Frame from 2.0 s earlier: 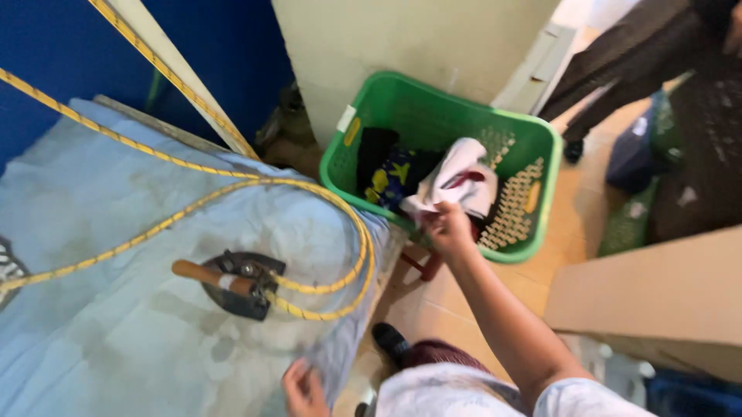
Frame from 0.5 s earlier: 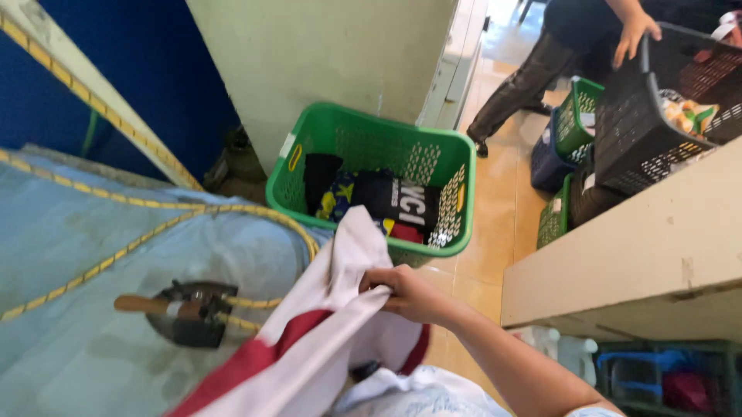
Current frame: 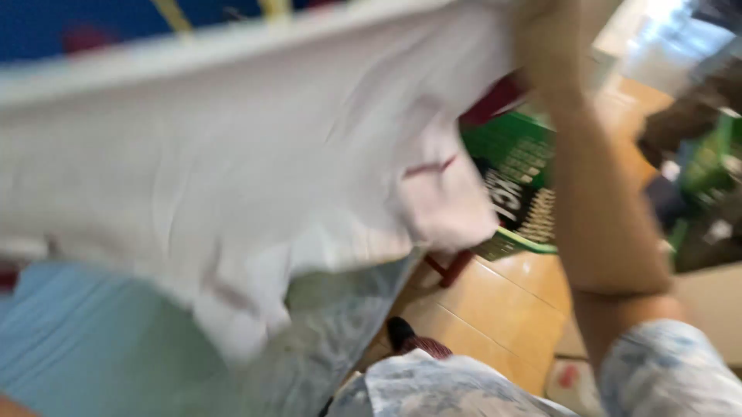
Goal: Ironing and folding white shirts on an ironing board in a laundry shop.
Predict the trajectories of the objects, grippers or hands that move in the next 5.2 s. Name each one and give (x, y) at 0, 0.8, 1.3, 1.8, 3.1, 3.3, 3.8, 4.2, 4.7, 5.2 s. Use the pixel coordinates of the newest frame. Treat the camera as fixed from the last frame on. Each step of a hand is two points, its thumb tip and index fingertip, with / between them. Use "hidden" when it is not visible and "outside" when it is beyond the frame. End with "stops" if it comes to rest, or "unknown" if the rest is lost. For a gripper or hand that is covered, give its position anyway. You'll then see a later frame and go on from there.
white shirt with maroon collar and trim: (278, 162) (209, 290) (198, 325) (205, 307) (223, 296) (221, 296) (217, 295) (211, 296) (198, 301) (203, 300)
right hand: (485, 36)/(473, 15) (315, 359)/(309, 355) (297, 293)/(278, 281) (293, 322)/(283, 313) (262, 358)/(258, 345) (267, 361)/(259, 351) (267, 358)/(264, 342) (256, 362)/(256, 350) (255, 358)/(258, 353) (266, 353)/(268, 350)

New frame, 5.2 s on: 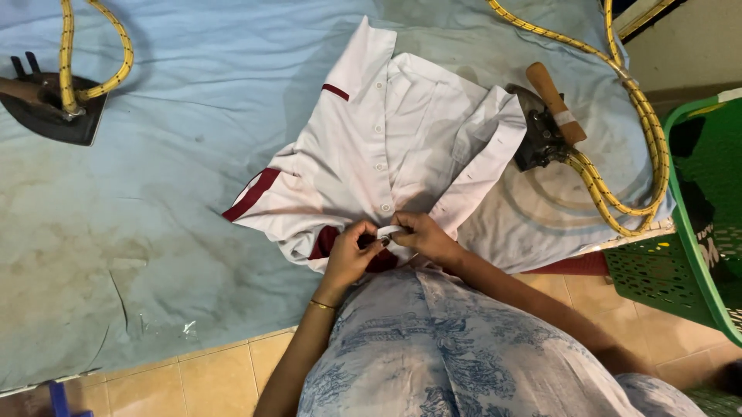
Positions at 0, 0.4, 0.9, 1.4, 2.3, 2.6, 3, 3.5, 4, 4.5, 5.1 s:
white shirt with maroon collar and trim: (380, 156) (376, 159) (384, 170) (385, 164) (389, 168) (387, 169) (386, 171) (386, 170) (382, 169) (389, 179) (396, 185)
left hand: (383, 242)/(375, 235) (379, 208)/(391, 198) (366, 199)/(363, 195) (387, 201)/(384, 194) (404, 206)/(411, 184) (404, 220)/(397, 203) (403, 224)/(400, 209) (398, 216)/(397, 206) (397, 223)/(394, 209) (371, 191)/(381, 189) (363, 190)/(359, 183)
right hand: (393, 240)/(394, 238) (405, 253)/(389, 240) (448, 233)/(445, 223) (435, 210)/(432, 203) (412, 214)/(413, 198) (410, 215)/(410, 199) (409, 220)/(407, 204) (414, 214)/(408, 207) (410, 226)/(407, 221) (424, 258)/(409, 239) (468, 216)/(469, 206)

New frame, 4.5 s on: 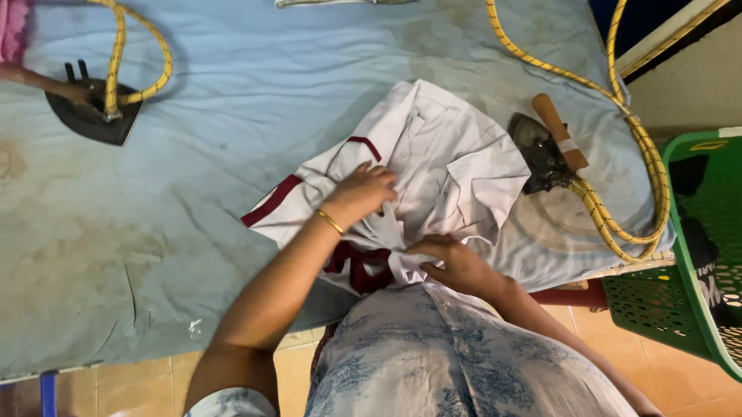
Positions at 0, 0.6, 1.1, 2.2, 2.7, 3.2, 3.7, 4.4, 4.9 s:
white shirt with maroon collar and trim: (397, 191) (400, 196) (397, 185) (388, 192) (385, 195) (385, 195) (384, 195) (384, 204) (389, 216)
left hand: (380, 202)/(389, 201) (368, 195)/(365, 189) (423, 205)/(418, 204) (406, 230)/(406, 213) (405, 236)/(403, 226) (406, 234)/(401, 225) (404, 242)/(405, 233) (355, 224)/(356, 209) (377, 228)/(365, 216)
right hand: (423, 268)/(409, 248) (469, 233)/(471, 223) (423, 224)/(426, 214) (420, 231)/(421, 219) (420, 238)/(419, 228) (415, 241)/(416, 227) (423, 247)/(418, 243) (455, 239)/(453, 224) (496, 200)/(493, 189)

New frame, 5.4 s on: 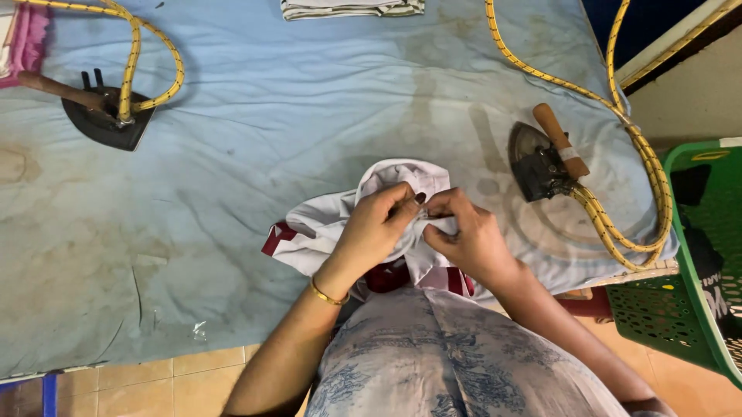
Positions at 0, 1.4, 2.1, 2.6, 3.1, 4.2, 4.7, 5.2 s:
white shirt with maroon collar and trim: (394, 232) (384, 213) (383, 209) (384, 223) (395, 220) (393, 223) (397, 223) (389, 229)
left hand: (422, 208)/(412, 212) (415, 233)/(411, 218) (411, 258)/(411, 242) (359, 212)/(353, 202) (372, 201)/(371, 197) (412, 233)/(408, 209) (410, 226)/(408, 215) (404, 244)/(397, 229)
right hand: (428, 226)/(435, 204) (427, 239)/(424, 219) (427, 256)/(425, 254) (471, 225)/(472, 215) (508, 204)/(501, 197) (427, 229)/(426, 212) (425, 235)/(428, 218) (431, 253)/(427, 251)

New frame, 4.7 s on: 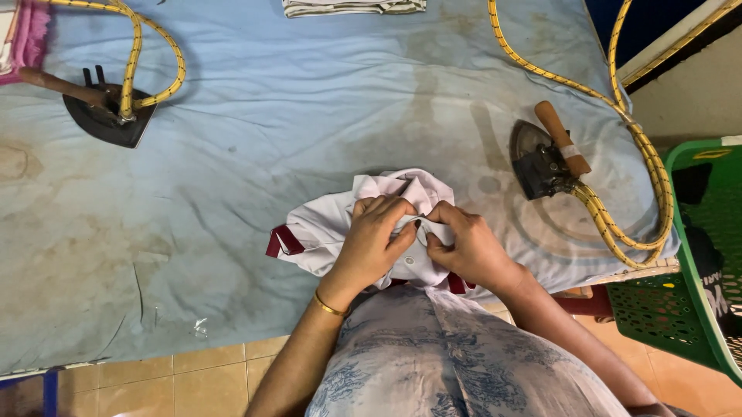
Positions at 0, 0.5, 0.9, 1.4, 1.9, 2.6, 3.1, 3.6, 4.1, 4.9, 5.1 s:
white shirt with maroon collar and trim: (400, 226) (392, 232) (383, 241) (382, 236) (391, 229) (396, 128) (308, 146) (263, 175) (345, 135) (339, 238) (343, 235)
left hand: (413, 229)/(411, 218) (408, 247)/(401, 233) (367, 227)/(362, 224) (337, 217)/(330, 211) (353, 185)/(342, 171) (125, 52)/(100, 33) outside outside outside (287, 239)/(286, 242) (298, 234)/(288, 237)
right hand: (428, 238)/(431, 222) (433, 257)/(430, 254) (441, 267)/(435, 250) (487, 242)/(480, 247) (461, 231)/(467, 221) (726, 77)/outside (610, 157)/(617, 138) (441, 186)/(442, 166) unknown

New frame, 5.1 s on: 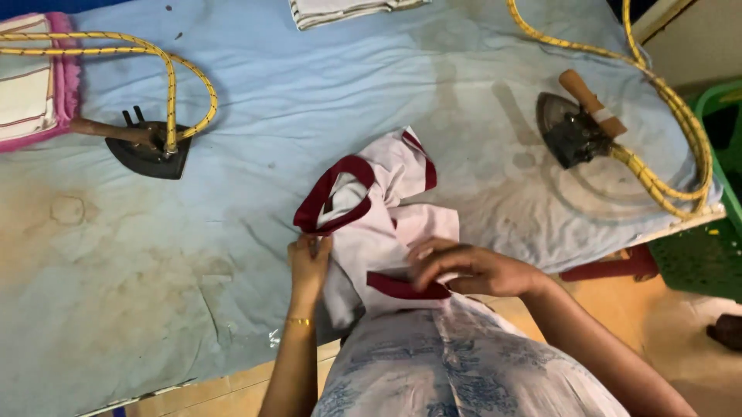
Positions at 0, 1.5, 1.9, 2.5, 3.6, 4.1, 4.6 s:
white shirt with maroon collar and trim: (383, 237) (467, 122) (541, 127) (458, 161) (429, 158) (428, 157) (419, 149)
left hand: (334, 241)/(324, 244) outside outside (292, 59)/(290, 52) (318, 144)/(317, 142) (308, 144)/(312, 140) (330, 159)/(326, 136)
right hand: (452, 288)/(425, 285) outside outside (471, 284)/(450, 251) (366, 164)/(367, 147) (352, 140)/(349, 138) (368, 200)/(382, 192)

